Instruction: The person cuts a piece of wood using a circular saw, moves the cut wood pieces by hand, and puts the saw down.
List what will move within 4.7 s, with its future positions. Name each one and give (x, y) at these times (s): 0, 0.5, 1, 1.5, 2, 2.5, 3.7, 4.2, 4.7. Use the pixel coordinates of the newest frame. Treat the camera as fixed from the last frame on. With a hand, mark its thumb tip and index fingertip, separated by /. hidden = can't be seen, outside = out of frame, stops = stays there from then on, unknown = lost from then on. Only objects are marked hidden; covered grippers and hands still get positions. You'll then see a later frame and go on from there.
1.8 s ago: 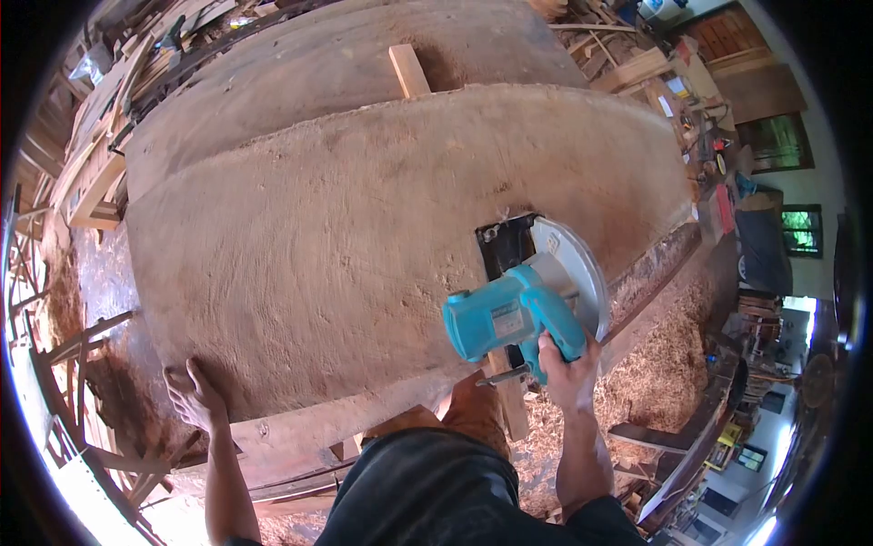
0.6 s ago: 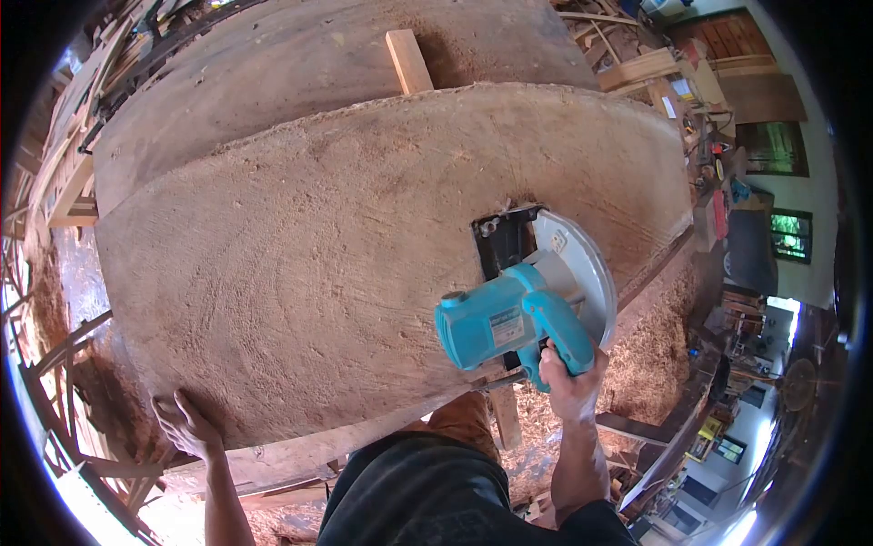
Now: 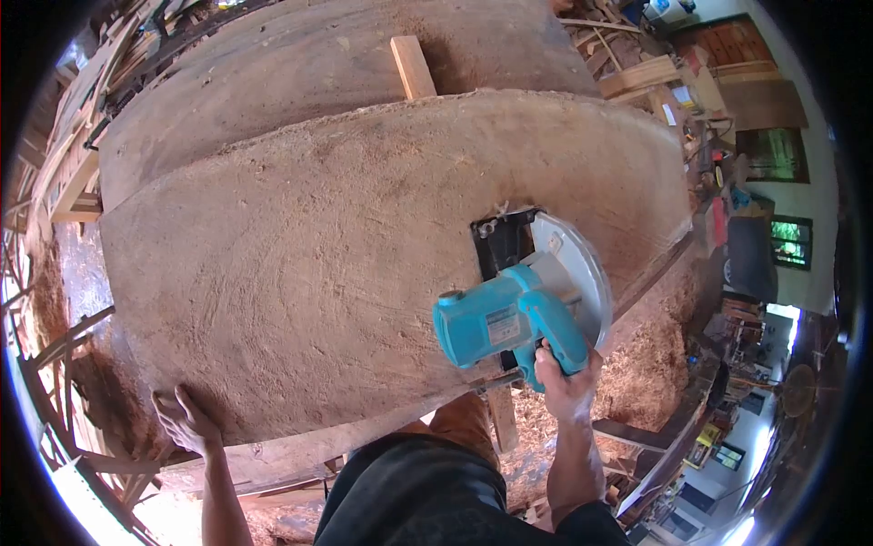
teal circular saw: (522, 296) (523, 296) (520, 285) (519, 274) (514, 250) (505, 220) (488, 155) (482, 133) (477, 107)
right hand: (539, 355)/(545, 348) (540, 353)/(545, 344) (539, 342)/(543, 333) (538, 329)/(542, 322) (533, 299)/(537, 289) (523, 264)/(527, 254) (506, 172)/(515, 176) (498, 139)/(507, 141) (489, 107)/(501, 118)

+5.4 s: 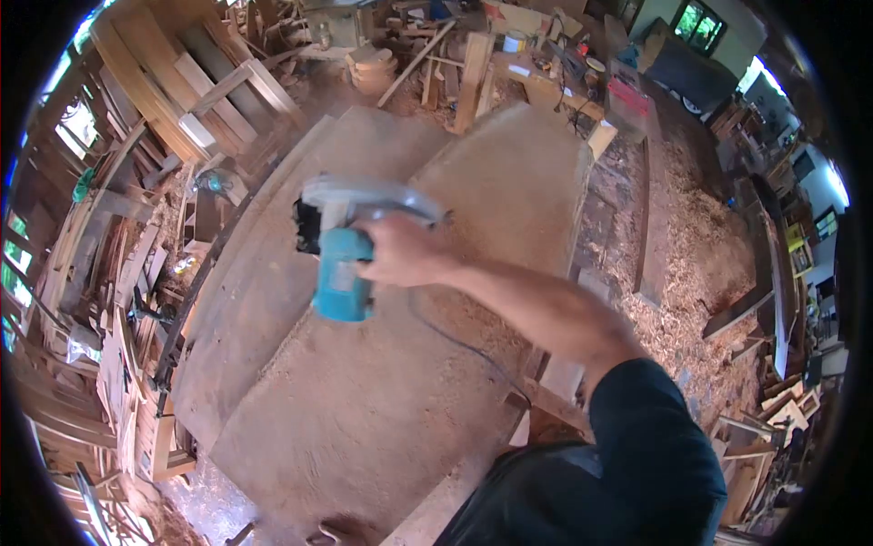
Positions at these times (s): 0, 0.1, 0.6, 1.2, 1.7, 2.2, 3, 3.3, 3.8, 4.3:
teal circular saw: (352, 240) (410, 247) (679, 364) (675, 421) (644, 434) (624, 412) (571, 369) (566, 374) stops
left hand: (318, 514)/(298, 524) (318, 511)/(296, 521) (428, 421)/(407, 406) (531, 374)/(507, 353) (511, 375)/(500, 341) (489, 383)/(469, 352) (530, 390)/(492, 355) (528, 394)/(490, 358) (542, 384)/(508, 346) (581, 502)/(571, 500)
right hand: (358, 264)/(354, 243) (432, 271)/(424, 242) (704, 373)/(705, 359) (688, 420)/(688, 413) (644, 431)/(645, 428) (615, 414)/(618, 408) (559, 387)/(558, 376) (550, 404)/(546, 396) (577, 444)/(579, 442) (635, 413)/(637, 412)

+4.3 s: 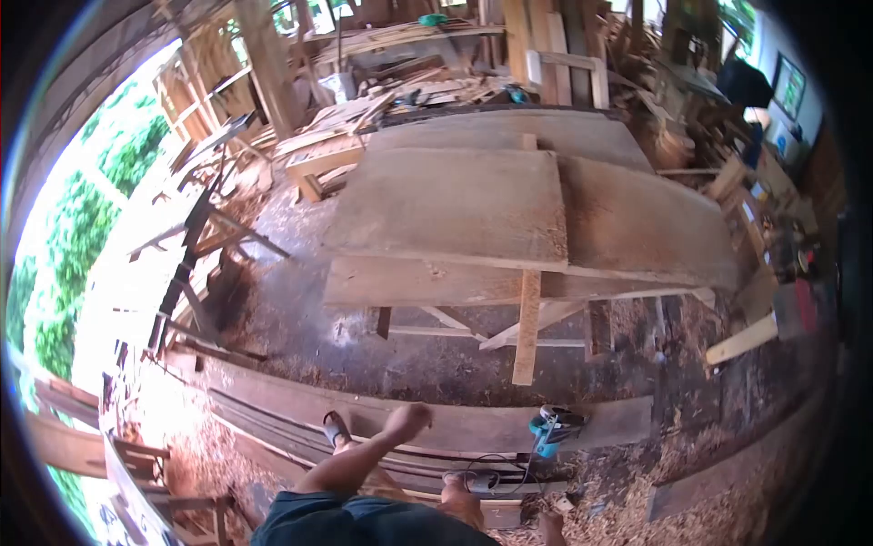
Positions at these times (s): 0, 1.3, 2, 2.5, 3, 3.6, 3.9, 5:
wide rectangular wood slab piece: (450, 205) (450, 205) (444, 202) (428, 195) (422, 179) (423, 166) (420, 164) (428, 158)
long narrow wooden batten: (528, 314) (528, 314) (528, 314) (528, 314) (528, 314) (528, 314) (528, 314) (533, 176)
left hand: (433, 415)/(433, 408) (414, 306)/(391, 273) (323, 231)/(315, 237) (305, 213)/(302, 217) (309, 195)/(315, 202) (326, 183)/(332, 197) (327, 179)/(328, 201) (460, 208)/(470, 215)
right hand: (537, 509)/(538, 512) (525, 337)/(540, 330) (553, 246)/(568, 257) (493, 207)/(523, 223) (461, 208)/(487, 178) (477, 180)/(498, 153) (477, 178)/(499, 156) (485, 207)/(495, 218)

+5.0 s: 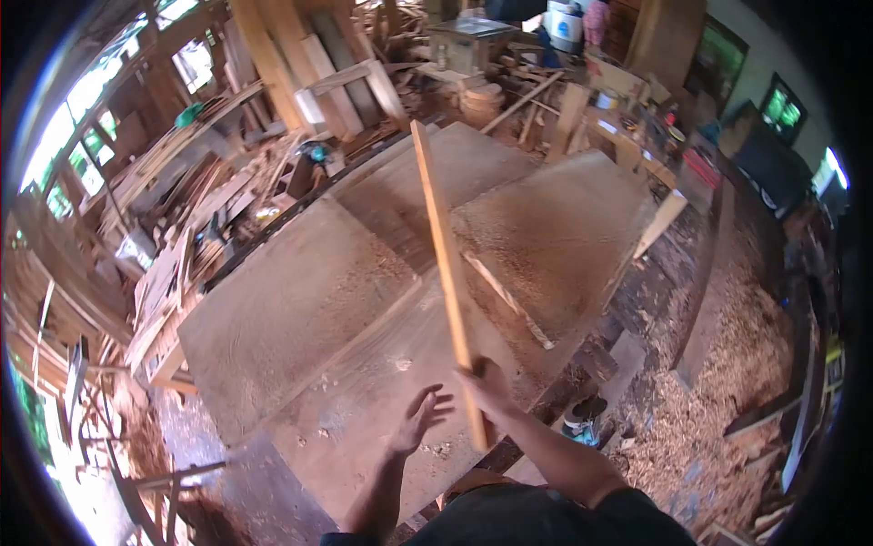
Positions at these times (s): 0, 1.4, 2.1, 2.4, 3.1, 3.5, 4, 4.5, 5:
tapered wood slab piece: (552, 246) (561, 244) (536, 352) (529, 385) (401, 437) (387, 425) (380, 425) (378, 414) (365, 407)
long narrow wooden batten: (447, 273) (371, 213) stops
left hand: (432, 398)/(435, 386) (497, 233)/(462, 216) (493, 453)/(480, 450) (496, 504)/(495, 498) outside outside outside (406, 519)/(368, 530) (454, 492)/(412, 486)
right hand: (455, 373)/(467, 370) (588, 349)/(593, 345) (530, 475)/(525, 466) (561, 479)/(547, 481) (517, 441)/(503, 444) (504, 435)/(502, 439) (521, 422)/(552, 386) (600, 460)/(601, 443) outside

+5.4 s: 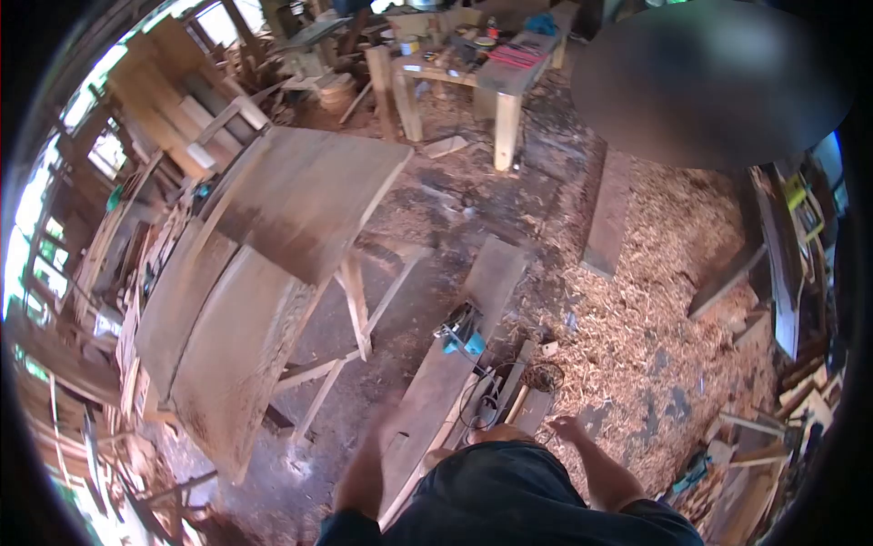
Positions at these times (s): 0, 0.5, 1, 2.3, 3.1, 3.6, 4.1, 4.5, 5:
left hand: (403, 401)/(399, 395) outside outside/(448, 545) outside (439, 545)/(439, 542) (442, 519)/(441, 518) (463, 475)/(459, 473) (548, 372)/(545, 372) (591, 284)/(583, 289)
right hand: (546, 432)/(549, 422) (476, 466)/(487, 452) (505, 416)/(507, 410) (433, 507)/(436, 503) (459, 484)/(463, 476) (542, 413)/(547, 414) (593, 463)/(592, 462) (644, 383)/(643, 385) (659, 328)/(659, 335)

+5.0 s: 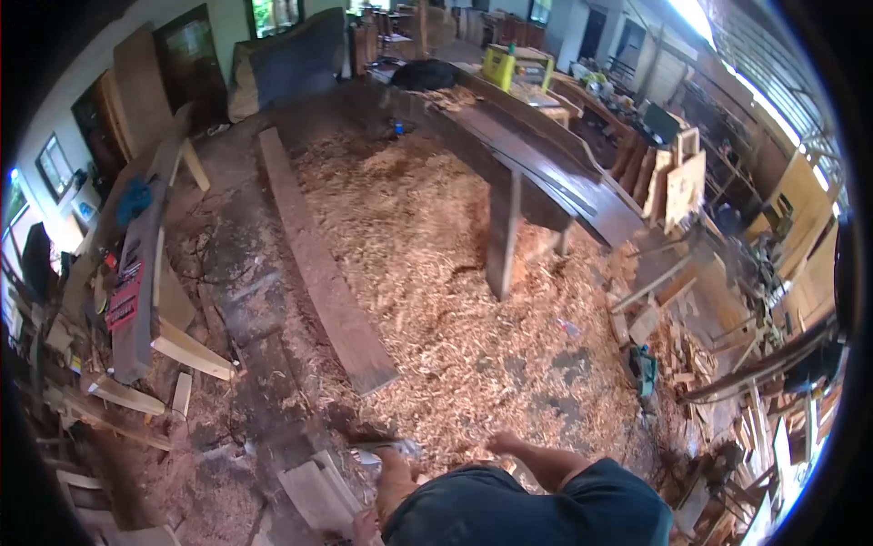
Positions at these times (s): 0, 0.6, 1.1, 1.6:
left hand: (377, 509)/(377, 511) (280, 479)/(281, 476) (236, 449)/(248, 452) (210, 412)/(219, 412)
right hand: (482, 449)/(490, 445) (288, 374)/(293, 368) (95, 374)/(95, 373) (85, 372)/(78, 359)

